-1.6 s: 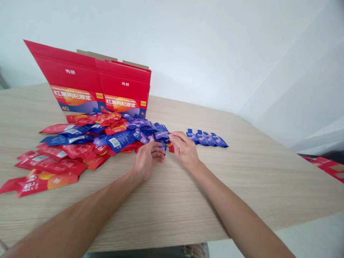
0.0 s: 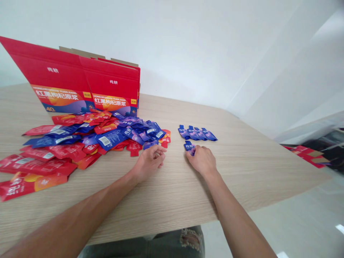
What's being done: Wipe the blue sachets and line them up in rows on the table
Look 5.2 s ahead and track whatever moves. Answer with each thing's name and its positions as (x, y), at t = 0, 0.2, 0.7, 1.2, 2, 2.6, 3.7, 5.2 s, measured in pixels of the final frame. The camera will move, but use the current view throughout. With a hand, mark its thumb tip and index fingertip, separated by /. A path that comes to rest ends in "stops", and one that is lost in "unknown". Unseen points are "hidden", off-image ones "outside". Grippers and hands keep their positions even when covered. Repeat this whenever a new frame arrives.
blue sachet: (158, 135) (158, 135) (158, 135) (152, 133) (157, 127) (157, 144) (203, 149) (201, 146)
left hand: (166, 156)/(166, 153) (166, 156)/(166, 153) (166, 157)/(166, 153) (162, 156)/(164, 153) (158, 140)/(157, 143) (160, 148)/(158, 146) (168, 157)/(167, 146) (169, 160)/(169, 148)
right hand: (189, 151)/(194, 152) (189, 151)/(193, 151) (188, 150)/(194, 151) (152, 132)/(156, 127) (163, 132)/(162, 129) (158, 152)/(160, 150) (202, 151)/(206, 152) (194, 139)/(193, 140)

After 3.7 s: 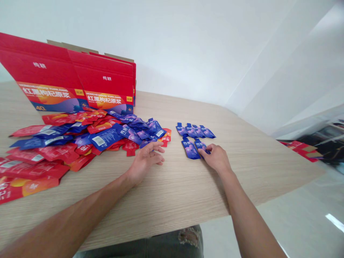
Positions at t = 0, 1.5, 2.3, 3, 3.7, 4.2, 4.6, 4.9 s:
blue sachet: hidden hidden (153, 128) (143, 140) (187, 126) (211, 148) stops
left hand: (165, 157)/(164, 146) (166, 159)/(166, 147) (154, 154)/(157, 142) (147, 138)/(143, 143) (156, 145)/(156, 139) (161, 151)/(160, 143) stops
right hand: (200, 149)/(204, 150) (192, 137)/(191, 139) (157, 134)/(160, 132) (146, 152)/(148, 150) (187, 133)/(195, 131) (209, 149)/(215, 151) (210, 149)/(214, 151) (212, 150)/(214, 152)

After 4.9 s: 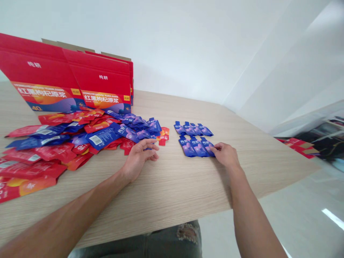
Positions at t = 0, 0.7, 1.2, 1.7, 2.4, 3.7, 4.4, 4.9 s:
blue sachet: hidden hidden (142, 133) (143, 131) (141, 135) (145, 135) (219, 145) (217, 146)
left hand: (158, 150)/(157, 142) (159, 151)/(158, 142) (141, 142)/(137, 133) (144, 144)/(140, 136) (144, 135)/(137, 130) (144, 135)/(139, 141) (159, 150)/(158, 145) (159, 151)/(157, 146)
right hand: (210, 147)/(212, 150) (205, 137)/(206, 136) (141, 139)/(145, 133) (154, 130)/(151, 130) (146, 137)/(147, 137) (145, 144)/(148, 136) (218, 147)/(222, 148) (218, 146)/(219, 147)

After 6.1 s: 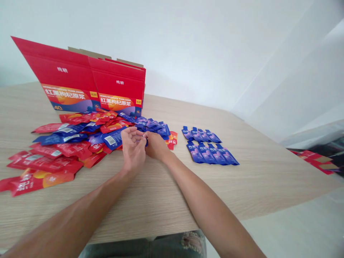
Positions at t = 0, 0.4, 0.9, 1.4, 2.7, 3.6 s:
blue sachet: (145, 140) (161, 133) (195, 132) stops
blue sachet: (162, 142) (162, 142) (162, 142) (162, 142) (159, 148) (202, 129)
left hand: (147, 138)/(135, 131) (152, 143)/(142, 132) (165, 155)/(164, 144) (164, 155)/(164, 145) (153, 146)/(146, 135) (159, 150)/(154, 138)
right hand: (142, 145)/(143, 142) (158, 138)/(162, 134) (194, 132)/(200, 134) (192, 134)/(199, 136) (157, 156)/(161, 146) (201, 132)/(207, 132)

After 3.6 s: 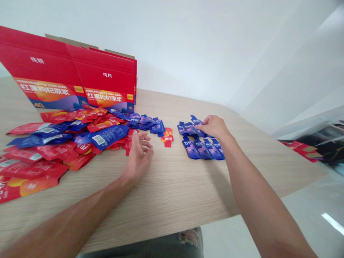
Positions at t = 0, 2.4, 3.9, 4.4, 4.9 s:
blue sachet: (108, 136) (147, 124) (205, 117) (207, 129) (205, 129)
left hand: (153, 149)/(147, 136) (156, 149)/(156, 147) (159, 150)/(161, 145) (159, 151)/(163, 147) (160, 152)/(164, 147)
right hand: (196, 127)/(202, 127) (152, 123)/(151, 125) (203, 123)/(205, 122) (202, 129)/(209, 129) (198, 126)/(203, 125)

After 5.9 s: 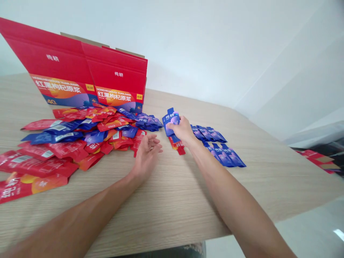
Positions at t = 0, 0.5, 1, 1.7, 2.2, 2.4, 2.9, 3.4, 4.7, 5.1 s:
blue sachet: (171, 122) (157, 139) (155, 141) (156, 141) (213, 138) (212, 147) (207, 150) (205, 151) (211, 155) (211, 155)
blue sachet: (167, 125) (149, 143) (145, 138) (145, 135) (153, 142) (154, 142) (153, 141) (154, 142) (165, 145) (163, 143)
left hand: (161, 144)/(157, 136) (155, 139)/(158, 134) (157, 143)/(151, 134) (153, 135)/(152, 130) (156, 139)/(156, 134) (158, 139)/(158, 135) (160, 138)/(157, 135) (160, 139)/(158, 136) (170, 145)/(168, 151) (165, 143)/(160, 153)
right hand: (167, 125)/(171, 121) (154, 138)/(161, 132) (154, 144)/(158, 140) (150, 146)/(157, 141) (209, 143)/(214, 142) (210, 150)/(216, 151) (205, 151)/(211, 153) (203, 150)/(211, 152) (169, 142)/(168, 149) (160, 153)/(166, 145)

